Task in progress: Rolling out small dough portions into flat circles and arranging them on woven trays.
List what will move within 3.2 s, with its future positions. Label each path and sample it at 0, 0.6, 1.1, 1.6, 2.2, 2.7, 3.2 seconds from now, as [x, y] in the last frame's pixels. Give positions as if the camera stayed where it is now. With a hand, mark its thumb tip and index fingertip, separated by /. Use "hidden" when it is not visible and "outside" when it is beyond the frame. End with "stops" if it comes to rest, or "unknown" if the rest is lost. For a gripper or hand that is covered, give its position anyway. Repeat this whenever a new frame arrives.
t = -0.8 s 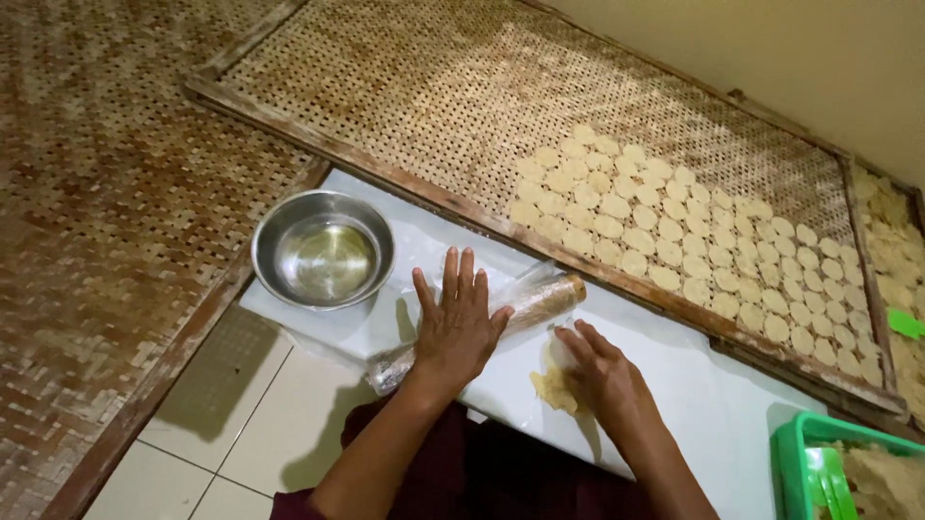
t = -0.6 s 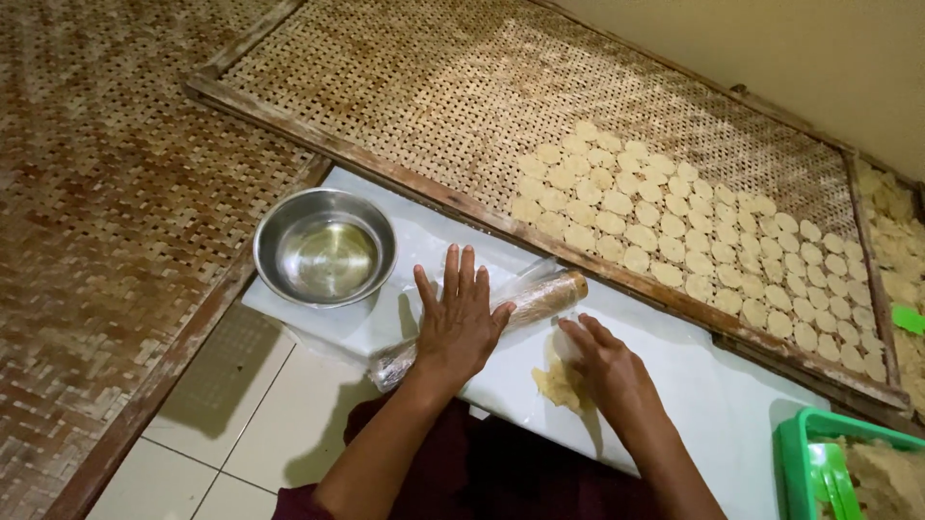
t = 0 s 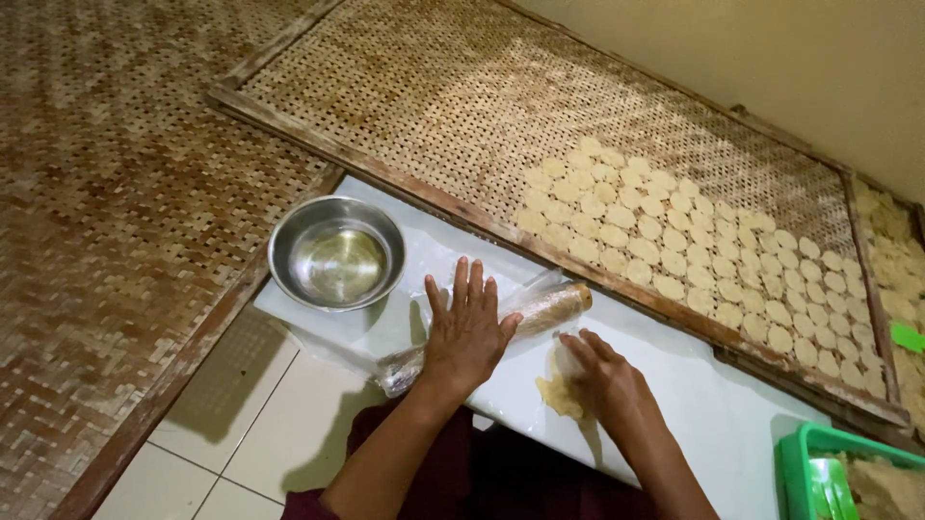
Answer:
clear round plastic cutter: [575, 358] [575, 359] [680, 400] stops
small flat dough circle: hidden hidden [575, 357] [575, 357] [570, 357] [583, 358] [612, 341]
right hand: [578, 386]/[561, 337] [579, 381]/[562, 333] [673, 416]/[680, 374] [582, 385]/[590, 372] [576, 373]/[576, 351] [593, 356]/[583, 336] [629, 338]/[618, 319]

